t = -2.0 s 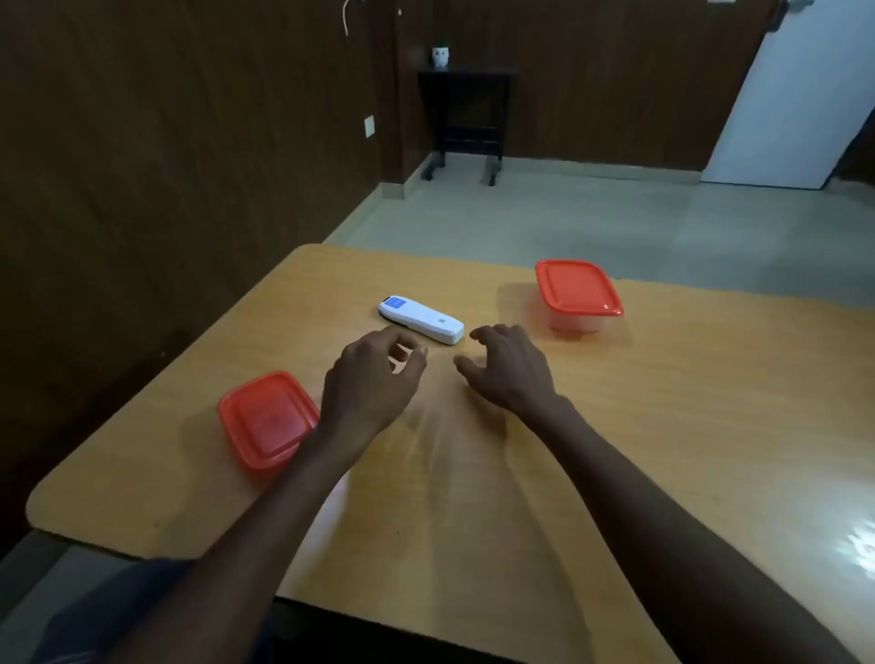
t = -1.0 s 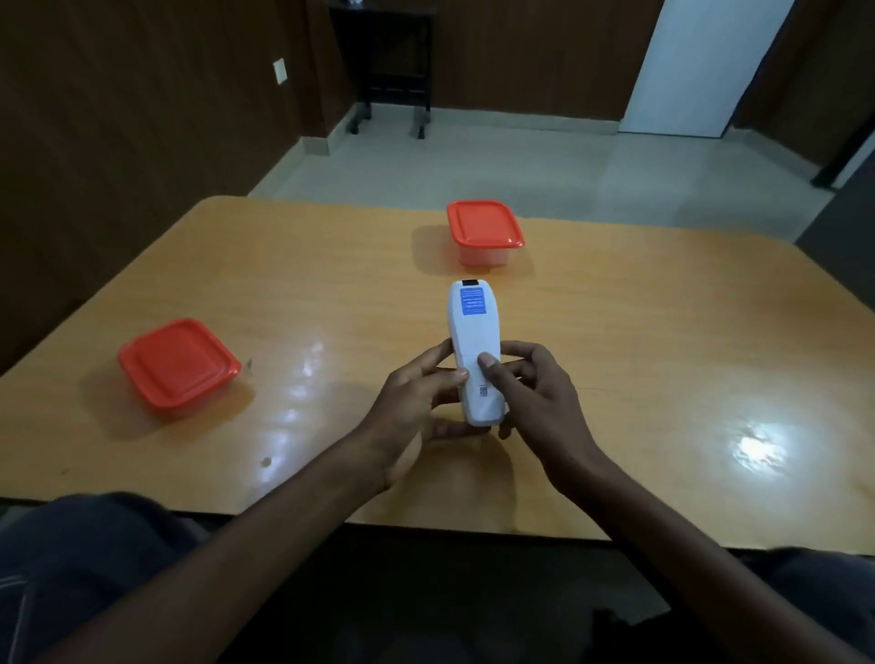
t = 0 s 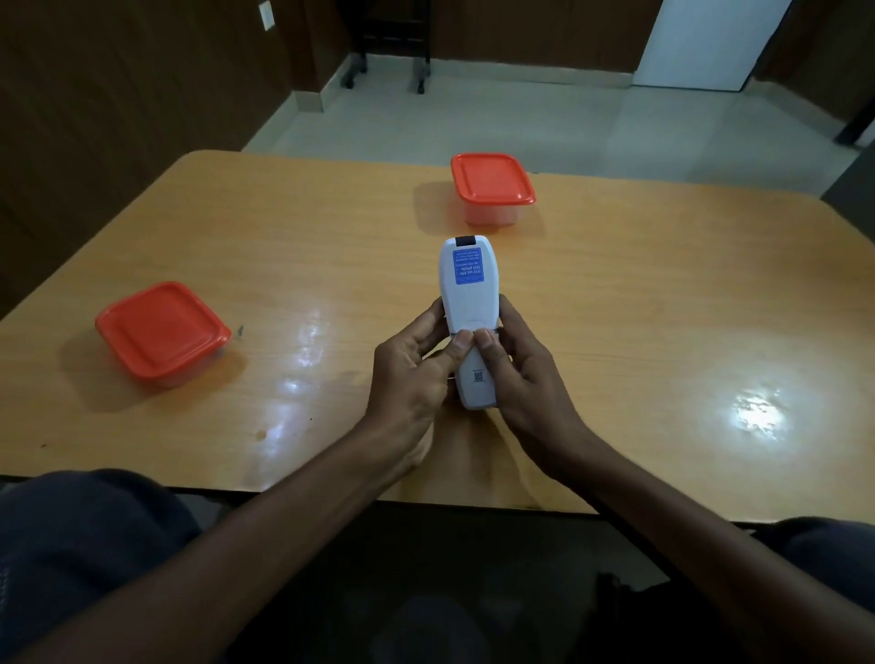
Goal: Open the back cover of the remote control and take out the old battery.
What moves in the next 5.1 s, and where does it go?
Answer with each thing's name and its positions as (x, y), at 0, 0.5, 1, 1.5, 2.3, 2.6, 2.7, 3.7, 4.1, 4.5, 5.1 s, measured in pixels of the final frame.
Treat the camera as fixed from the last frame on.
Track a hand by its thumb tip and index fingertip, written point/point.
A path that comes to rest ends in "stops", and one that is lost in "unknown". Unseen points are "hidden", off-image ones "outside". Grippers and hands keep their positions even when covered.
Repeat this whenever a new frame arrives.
white remote control: (470, 320) (455, 311) (435, 311) (443, 313) (467, 323) (461, 324) (455, 322) (453, 321) (450, 320) (456, 319) (428, 335)
white battery cover: (476, 375) (487, 345) (522, 323) (545, 322) (559, 314) stops
dark green battery: hidden hidden (455, 336) (459, 339) (475, 368) (472, 349) (470, 347) (473, 346) (469, 346) (486, 347) (505, 354)
dark green battery: hidden hidden (463, 333) (467, 337) (485, 365) (482, 351) (481, 347) hidden hidden hidden hidden
left hand: (470, 334)/(450, 294) (459, 317)/(433, 300) (438, 305)/(419, 294) (444, 305)/(427, 290) (468, 322)/(450, 297) (462, 318)/(441, 296) (459, 315)/(437, 294) (465, 326)/(434, 306) (463, 326)/(431, 307) (470, 328)/(436, 310) (429, 316)/(409, 304)
right hand: (479, 334)/(479, 285) (460, 363)/(481, 315) (505, 335)/(535, 293) (508, 331)/(525, 313) (468, 405)/(483, 347) (465, 366)/(491, 348) (473, 362)/(492, 345) (475, 359)/(483, 339) (480, 360)/(477, 337) (486, 361)/(479, 338) (500, 350)/(499, 349)

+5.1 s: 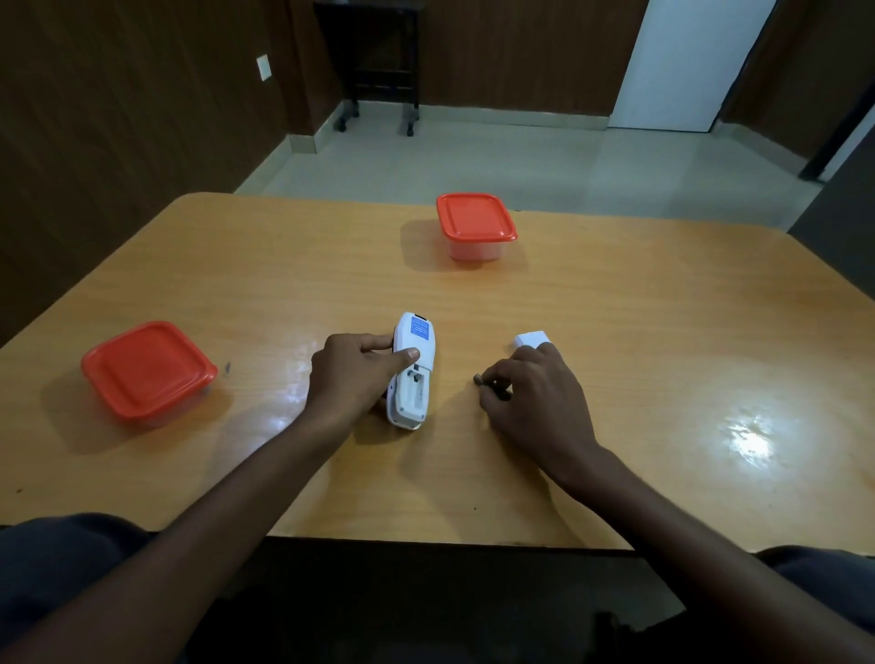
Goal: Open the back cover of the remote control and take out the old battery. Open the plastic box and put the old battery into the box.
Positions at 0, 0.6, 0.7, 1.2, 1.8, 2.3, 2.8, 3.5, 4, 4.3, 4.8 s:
white remote control: (412, 370) (424, 386) stops
larger clear plastic box: (476, 244) (476, 244) (476, 244) (469, 256) (419, 336) (416, 339) (411, 337) (409, 335) (402, 312) (410, 309) (419, 315)
larger red lid: (476, 218) (476, 218) (476, 218) (474, 226) (429, 300) (427, 299) (422, 300) (421, 288) (452, 262) (491, 276) (476, 299)
left hand: (415, 349)/(396, 338) (401, 309)/(395, 320) (401, 305)/(396, 316) (402, 306)/(401, 316) (371, 278)/(454, 308) (379, 284)/(453, 309) (373, 280)/(445, 306) (376, 282)/(440, 306) (373, 277)/(405, 287) (379, 279)/(424, 288) (386, 286)/(434, 299)
right hand: (485, 382)/(484, 381) (480, 309)/(486, 301) (483, 283)/(487, 268) (502, 259)/(490, 253) (441, 373)/(430, 328) (460, 357)/(449, 324) (451, 368)/(450, 319) (460, 348)/(455, 307) (509, 298)/(506, 272) (537, 289)/(546, 278) (529, 319)/(534, 309)

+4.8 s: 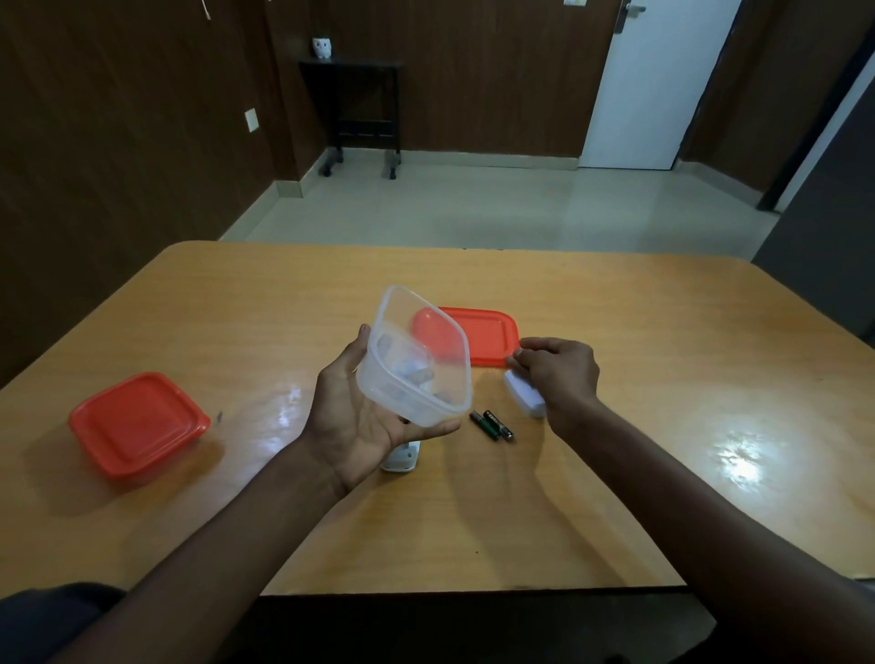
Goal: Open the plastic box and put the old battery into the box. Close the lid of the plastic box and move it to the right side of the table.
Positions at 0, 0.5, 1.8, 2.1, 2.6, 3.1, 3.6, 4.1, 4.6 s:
dark green battery: (484, 426) hidden (479, 439) (454, 434) (449, 428) (538, 438) (540, 451) stops
dark green battery: (499, 424) hidden hidden hidden (486, 434) (580, 429) (588, 455) stops
larger clear plastic box: (414, 359) (487, 376) (571, 458) stops
larger red lid: (466, 337) (467, 338) (467, 338) (467, 338) (467, 338) (467, 338) (467, 338) (468, 336) (524, 291)
left hand: (380, 331)/(428, 342) (439, 372)/(452, 350) (474, 444)/(487, 428) (455, 431)/(465, 418) (453, 430)/(456, 414) (551, 436)/(556, 415) (539, 419)/(542, 401) (433, 336)/(422, 319) (486, 330)/(485, 282)
right hand: (519, 355)/(523, 345) (551, 367)/(530, 384) (487, 410)/(478, 400) (497, 421)/(488, 406) (468, 410)/(465, 393) (574, 405)/(568, 400) (576, 419)/(571, 415) (535, 342)/(533, 336) (580, 282)/(557, 297)

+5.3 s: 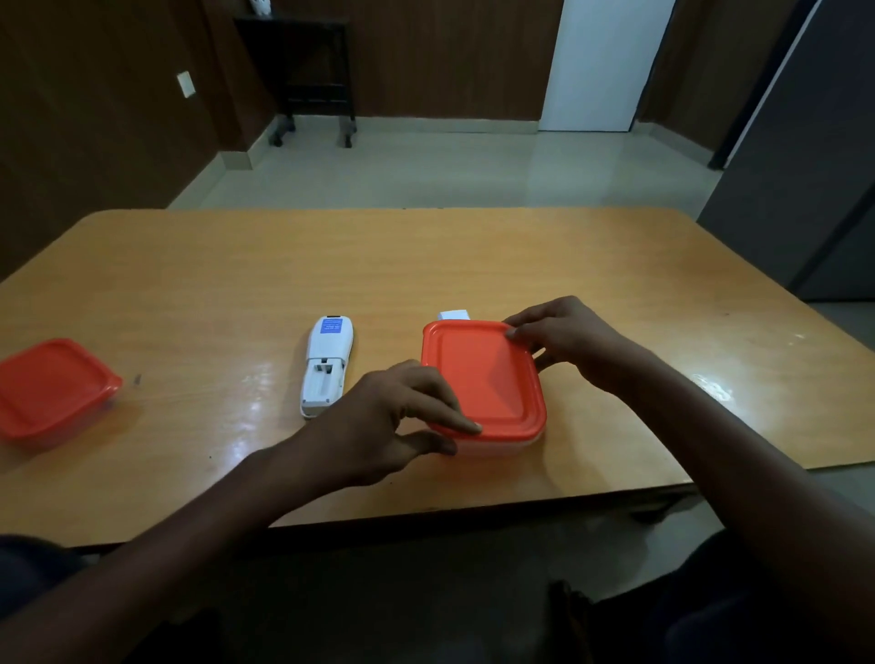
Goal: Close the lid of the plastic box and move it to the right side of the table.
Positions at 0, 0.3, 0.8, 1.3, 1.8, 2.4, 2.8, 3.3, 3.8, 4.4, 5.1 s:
larger clear plastic box: (488, 441) (489, 446) (488, 440) (486, 433) (487, 433) (464, 420) (453, 422) (456, 425) (452, 420) (407, 394) (405, 351)
larger red lid: (483, 379) (483, 382) (479, 377) (478, 374) (477, 374) (463, 406) (452, 413) (455, 390) (448, 370) (403, 384) (406, 332)
left hand: (453, 448)/(478, 422) (453, 449)/(477, 430) (440, 437)/(469, 418) (441, 433)/(472, 412) (449, 438)/(475, 420) (412, 374)/(407, 362) (407, 377)/(405, 364) (423, 396)/(409, 384) (421, 381)/(399, 377) (338, 300)/(383, 350) (325, 300)/(369, 308)
right hand: (512, 333)/(502, 333) (507, 337)/(505, 336) (504, 341)/(507, 346) (520, 384)/(516, 364) (512, 399)/(513, 353) (493, 358)/(484, 357) (483, 338)/(480, 354) (494, 339)/(493, 352) (486, 368)/(487, 351) (452, 312)/(441, 323) (489, 301)/(473, 301)

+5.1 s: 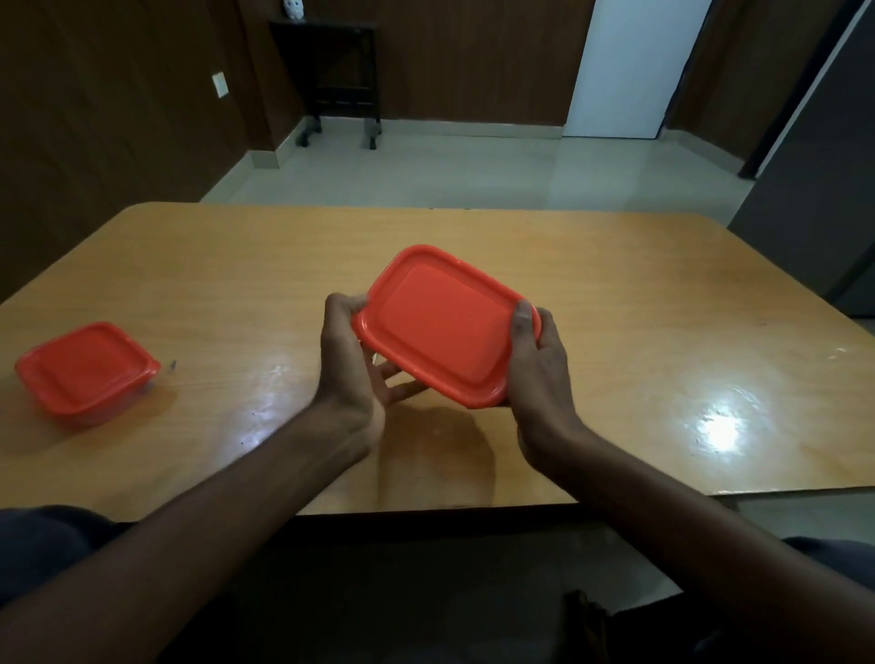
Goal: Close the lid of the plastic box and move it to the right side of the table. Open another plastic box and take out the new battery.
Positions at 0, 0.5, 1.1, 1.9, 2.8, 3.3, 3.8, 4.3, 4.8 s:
larger clear plastic box: (443, 345) (438, 376) (522, 374) (669, 273) (683, 229) (690, 234) stops
larger red lid: (446, 326) (438, 364) (546, 339) (684, 246) (697, 209) stops
smaller clear plastic box: (93, 393) (93, 393) (93, 393) (93, 393) (93, 393) (93, 393) (71, 391) (198, 339) (340, 355)
smaller red lid: (85, 368) (85, 368) (85, 368) (85, 368) (85, 368) (85, 368) (70, 361) (215, 304) (360, 341)
left hand: (362, 293)/(403, 302) (386, 283)/(404, 324) (492, 329)/(512, 342) (601, 316)/(590, 305) (600, 314)/(588, 303) (457, 276)/(452, 270) (110, 363)/(74, 335) (196, 276)/(244, 302) (329, 304)/(408, 335)
right hand: (525, 299)/(506, 299) (507, 299)/(480, 328) (522, 375)/(545, 378) (662, 273)/(695, 272) (699, 238)/(704, 223) (498, 280)/(507, 275) (177, 381)/(181, 351) (274, 353)/(272, 319) (389, 414)/(379, 375)

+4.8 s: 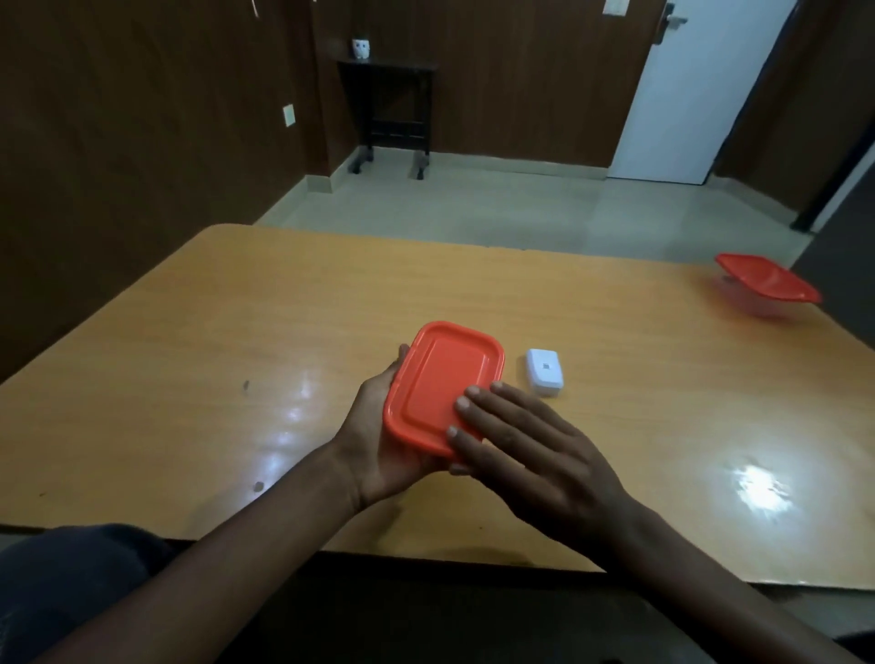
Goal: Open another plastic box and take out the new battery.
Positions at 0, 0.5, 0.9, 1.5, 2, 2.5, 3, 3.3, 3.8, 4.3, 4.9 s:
smaller clear plastic box: (437, 405) (459, 409) (457, 424) (478, 409) (515, 430) (591, 420) (602, 446) stops
smaller red lid: (444, 387) (453, 388) (462, 368) (575, 323) (583, 341) stops
red battery: hidden hidden hidden (471, 440) (504, 460) (582, 443) (594, 451) (594, 453) (543, 437) (488, 421) (488, 421)
red battery: hidden hidden hidden (485, 440) (518, 459) (595, 444) (608, 453) (608, 453) (608, 453) (608, 453) hidden
left hand: (407, 343)/(481, 381) (424, 360)/(490, 386) (441, 371)/(492, 387) (454, 366)/(482, 377) (480, 394)/(480, 385) (514, 442)/(523, 423) (543, 466)/(558, 428) (542, 472)/(557, 435) (501, 480)/(511, 449) (481, 489)/(477, 459) (482, 494)/(477, 463)
right hand: (461, 461)/(455, 420) (468, 441)/(467, 409) (499, 401)/(495, 380) (612, 341)/(619, 328) (593, 363)/(595, 353) (606, 407)/(604, 377) (592, 427)/(605, 421) (601, 450)/(602, 441) (503, 396)/(507, 386) (572, 412)/(558, 389) (622, 450)/(603, 433)

